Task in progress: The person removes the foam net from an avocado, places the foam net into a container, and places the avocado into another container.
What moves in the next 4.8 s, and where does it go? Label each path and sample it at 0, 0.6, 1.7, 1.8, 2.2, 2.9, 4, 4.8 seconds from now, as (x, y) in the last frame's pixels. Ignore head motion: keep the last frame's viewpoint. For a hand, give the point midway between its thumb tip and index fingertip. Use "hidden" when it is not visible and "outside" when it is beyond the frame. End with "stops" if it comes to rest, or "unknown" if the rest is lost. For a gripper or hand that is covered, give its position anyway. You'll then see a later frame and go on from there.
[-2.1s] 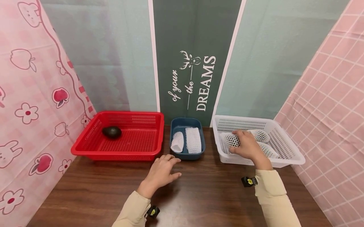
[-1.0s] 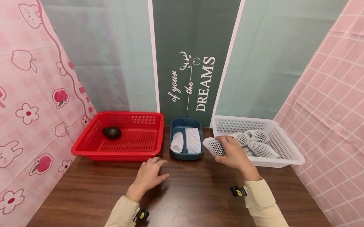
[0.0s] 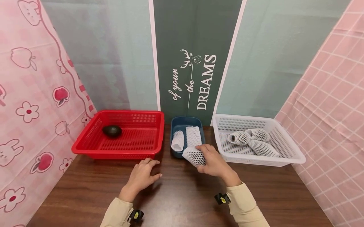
dark green avocado: (196, 157) (187, 165) (185, 169) (186, 169) (186, 169) (187, 169) stops
white foam net: (195, 156) (186, 165) (184, 169) (185, 169) (185, 169) (187, 169) (189, 169) (190, 169)
left hand: (162, 171) (157, 174) (158, 172) (158, 172) (159, 172) (168, 170) (176, 170) (181, 168)
right hand: (201, 159) (192, 167) (191, 167) (192, 167) (193, 168) (202, 170) (202, 172) (205, 173)

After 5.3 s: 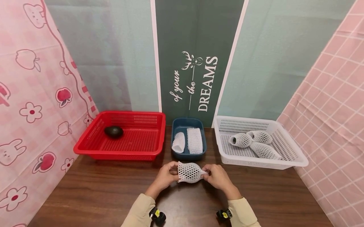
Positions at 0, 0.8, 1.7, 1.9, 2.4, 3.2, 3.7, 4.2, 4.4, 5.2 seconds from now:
dark green avocado: (190, 172) (187, 173) (183, 173) (182, 173) (180, 174) (180, 173) (180, 175) (180, 175) (178, 174) (169, 174)
white foam net: (191, 172) (189, 173) (190, 173) (190, 173) (190, 173) (190, 173) (188, 175) (189, 175) (190, 174) (198, 173)
left hand: (185, 174) (183, 175) (180, 175) (179, 175) (178, 176) (181, 175) (181, 176) (181, 175) (180, 175) (170, 174)

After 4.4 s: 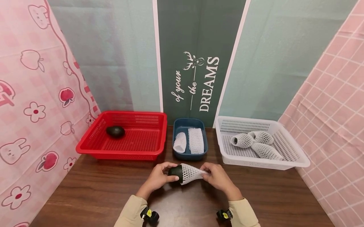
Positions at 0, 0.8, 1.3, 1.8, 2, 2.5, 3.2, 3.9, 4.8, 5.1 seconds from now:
dark green avocado: (179, 173) (171, 173) (169, 174) (163, 173) (160, 173) (154, 173) (149, 176) (148, 174) (152, 170) (148, 163)
white foam net: (192, 173) (199, 173) (198, 173) (199, 163) (200, 158) (203, 146) (195, 138) stops
left hand: (181, 174) (171, 174) (170, 174) (163, 174) (160, 174) (153, 174) (149, 177) (148, 176) (151, 172) (148, 165)
right hand: (206, 176) (214, 175) (213, 175) (213, 166) (214, 161) (213, 147) (204, 137) (204, 146) (198, 162) (190, 159)

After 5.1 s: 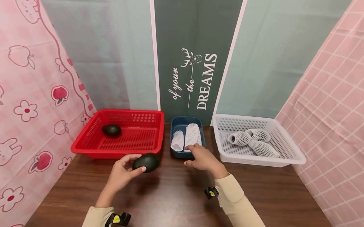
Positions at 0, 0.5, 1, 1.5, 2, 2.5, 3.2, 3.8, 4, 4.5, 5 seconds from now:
dark green avocado: (146, 163) (141, 150) (141, 143) (144, 146) stops
left hand: (145, 165) (140, 151) (141, 143) (144, 143) (147, 147) (162, 153) (174, 161) (181, 164) (183, 164) (189, 165) (195, 164)
right hand: (188, 158) (177, 155) (170, 156) (171, 158) (172, 158) (187, 157) (201, 155) (213, 149) (218, 147) (231, 145) (242, 144)

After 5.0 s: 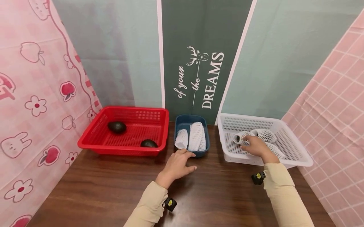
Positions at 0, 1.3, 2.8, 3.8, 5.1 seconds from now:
avocado in white foam net: (274, 150) (265, 148) (267, 142) (266, 141) (241, 140)
left hand: (199, 163) (217, 165) (216, 163) (209, 163) (188, 164)
right hand: (247, 144) (275, 148) (276, 144) (274, 144) (247, 143)

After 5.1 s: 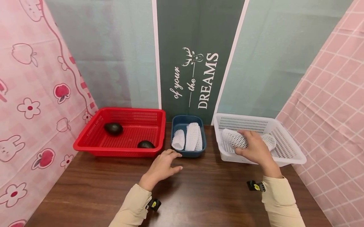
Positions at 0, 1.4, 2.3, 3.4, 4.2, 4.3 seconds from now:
avocado in white foam net: (235, 139) (206, 151) (190, 164) (187, 168) stops
left hand: (185, 164) (168, 166) (161, 172) (161, 168) (171, 166) (171, 167)
right hand: (243, 142) (213, 153) (196, 167) (198, 165) (202, 167) (202, 167)

